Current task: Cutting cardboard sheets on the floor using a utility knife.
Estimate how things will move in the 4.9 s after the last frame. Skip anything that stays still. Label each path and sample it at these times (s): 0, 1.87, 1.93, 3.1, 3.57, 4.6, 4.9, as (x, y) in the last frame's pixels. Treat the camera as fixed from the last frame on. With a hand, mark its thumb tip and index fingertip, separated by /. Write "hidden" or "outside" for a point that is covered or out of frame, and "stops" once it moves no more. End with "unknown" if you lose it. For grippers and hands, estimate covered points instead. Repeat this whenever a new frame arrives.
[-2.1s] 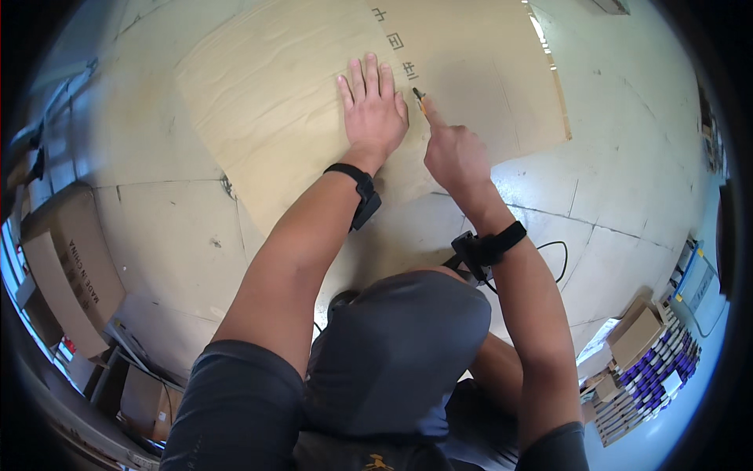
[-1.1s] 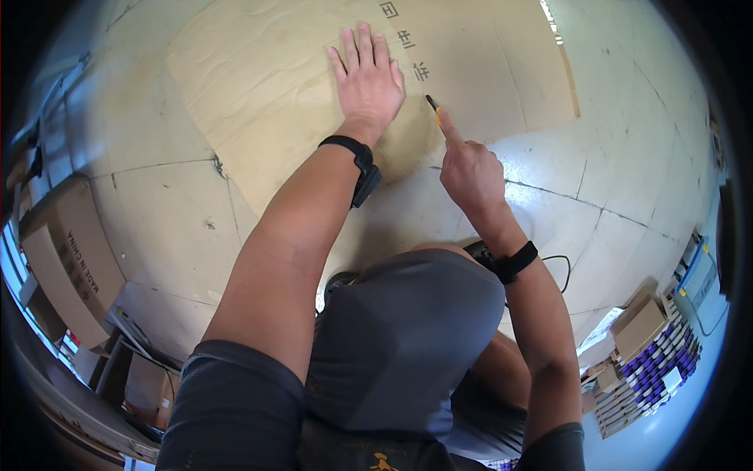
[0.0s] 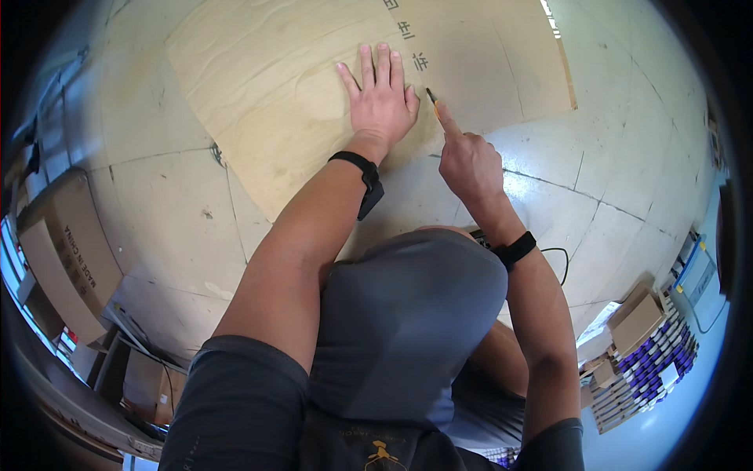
black and orange utility knife: (437, 106) (450, 154) (450, 154) (495, 184) (595, 161) (586, 100) (545, 106)
cardboard piece with Chinese characters: (488, 53) (488, 53) (488, 53) (488, 53) (488, 53) (462, 26) (454, 17)
left hand: (410, 88)/(394, 53) (409, 94)/(406, 78) (409, 94)/(406, 78) (414, 91)/(410, 76) (416, 101)/(421, 73) unknown
right hand: (454, 146)/(443, 108) (465, 200)/(457, 156) (465, 201)/(457, 156) (504, 211)/(505, 170) (596, 187)/(604, 148) (575, 115)/(581, 118) (539, 124)/(553, 109)

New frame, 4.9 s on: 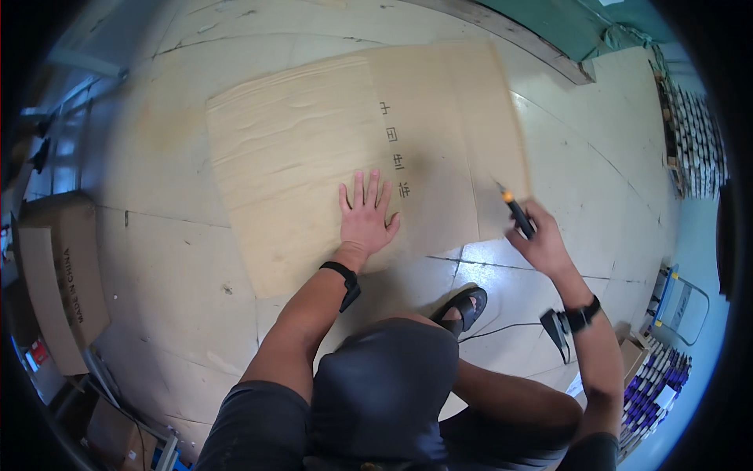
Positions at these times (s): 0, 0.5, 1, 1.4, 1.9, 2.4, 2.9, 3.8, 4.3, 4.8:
black and orange utility knife: (516, 212) (519, 180) (586, 191) (619, 189) (597, 185) (409, 161) (410, 158) (445, 150) (400, 221) (413, 229)
large plain cardboard sheet: (300, 168) (300, 168) (300, 168) (300, 168) (300, 168) (300, 168) (302, 186) (339, 177) (303, 199) (301, 190)
cardboard piece with Chinese characters: (456, 147) (443, 144) (482, 144) (479, 157) (529, 160) stops
right hand: (512, 226)/(522, 214) (517, 189)/(524, 193) (562, 215)/(569, 211) (593, 212)/(598, 203) (597, 195)/(602, 194) (401, 180)/(407, 181) (397, 186)/(411, 182) (436, 165)/(451, 157) (399, 240)/(419, 231) (401, 248)/(420, 244)

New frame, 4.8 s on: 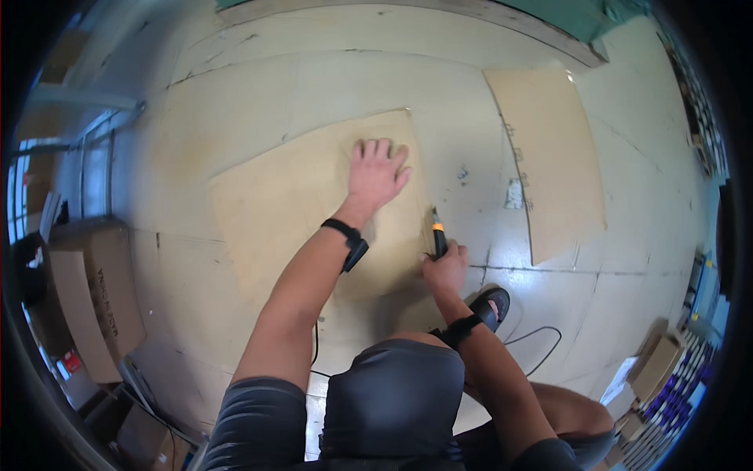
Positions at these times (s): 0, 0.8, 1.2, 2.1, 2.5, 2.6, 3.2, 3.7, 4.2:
black and orange utility knife: (439, 237) (423, 135) (419, 131) (418, 130) (416, 128) (417, 127) (417, 124) (419, 129) (419, 137)
left hand: (400, 173)/(398, 155) (407, 174)/(407, 140) unknown
right hand: (428, 257)/(447, 252) (419, 144)/(430, 147) (415, 141)/(427, 144) (416, 141)/(427, 145) (413, 139)/(425, 144) (413, 139)/(425, 142) (413, 140)/(427, 140) (419, 144)/(430, 145) (421, 159)/(433, 154)

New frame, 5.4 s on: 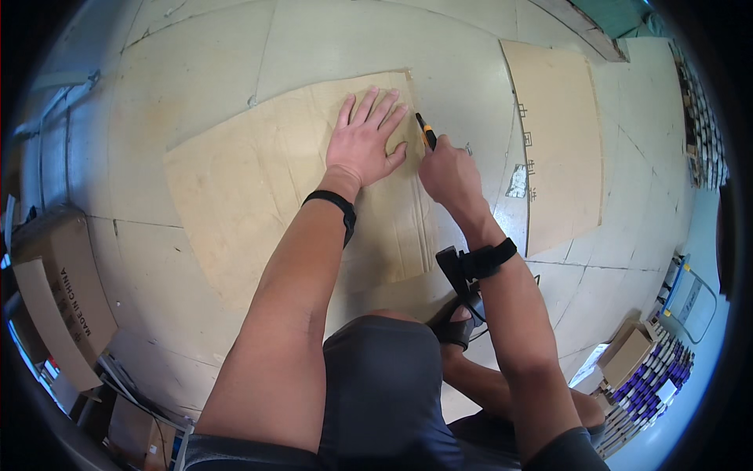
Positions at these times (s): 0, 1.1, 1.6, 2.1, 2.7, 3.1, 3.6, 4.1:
black and orange utility knife: (428, 135) (432, 179) (438, 199) (439, 214) (435, 217) (438, 217) (437, 235) (440, 250)
right hand: (432, 155)/(440, 155) (435, 198)/(443, 200) (438, 217)/(448, 218) (441, 232)/(450, 233) (441, 240)/(445, 239) (438, 235)/(443, 236) (438, 251)/(443, 251) (441, 268)/(447, 268)

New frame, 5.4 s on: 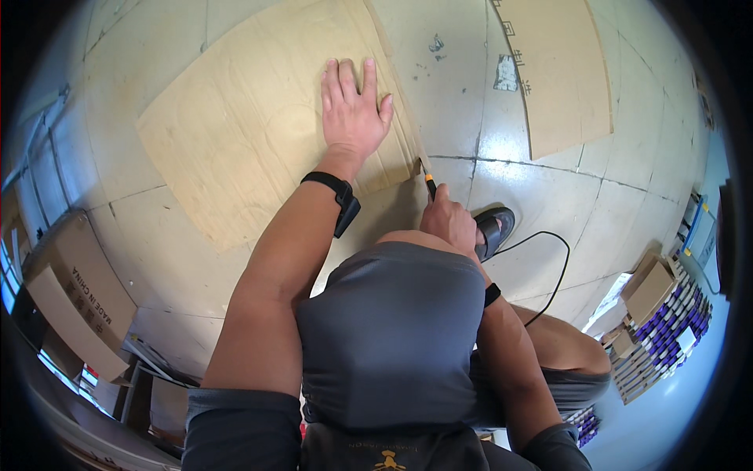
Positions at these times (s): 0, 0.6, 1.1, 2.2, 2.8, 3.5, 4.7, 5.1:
black and orange utility knife: (429, 184) (438, 224) (496, 101) stops
thin cardboard strip: hidden hidden hidden (398, 131) (397, 111) (381, 132) (408, 120) (396, 133)
right hand: (435, 206)/(442, 204) (437, 242)/(446, 241) (483, 120)/(499, 120) (434, 84)/(443, 76) (388, 39)/(394, 40) (394, 74)/(392, 70) (386, 81)/(388, 76) (381, 79)/(390, 77)

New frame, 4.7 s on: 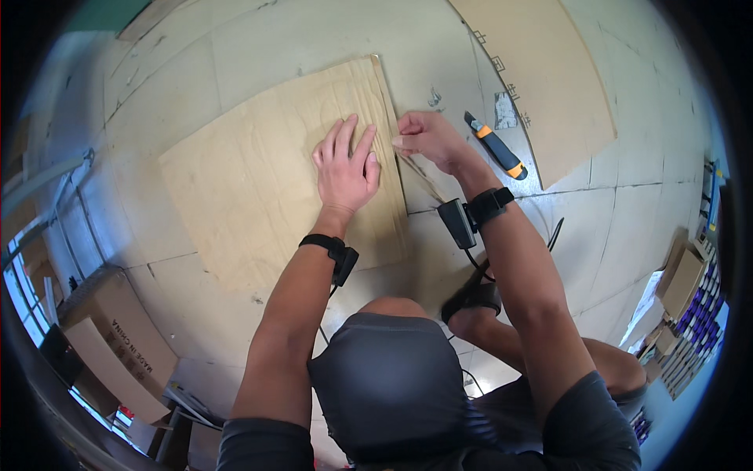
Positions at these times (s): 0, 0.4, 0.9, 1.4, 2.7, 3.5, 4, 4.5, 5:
black and orange utility knife: (497, 148) (497, 148) (497, 148) (497, 148) (497, 148) (494, 141) (493, 138) (468, 106) (370, 79)
thin cardboard strip: (420, 175) (411, 189) (404, 181) (404, 177) (407, 176) (404, 169) stops
right hand: (394, 141)/(395, 135) (390, 138)/(397, 135) (392, 132)/(397, 129) (384, 122)/(397, 117) (382, 86)/(384, 88) (373, 60)/(375, 61) (494, 166)/(510, 146) (467, 131)/(477, 125) (383, 100)/(397, 91)

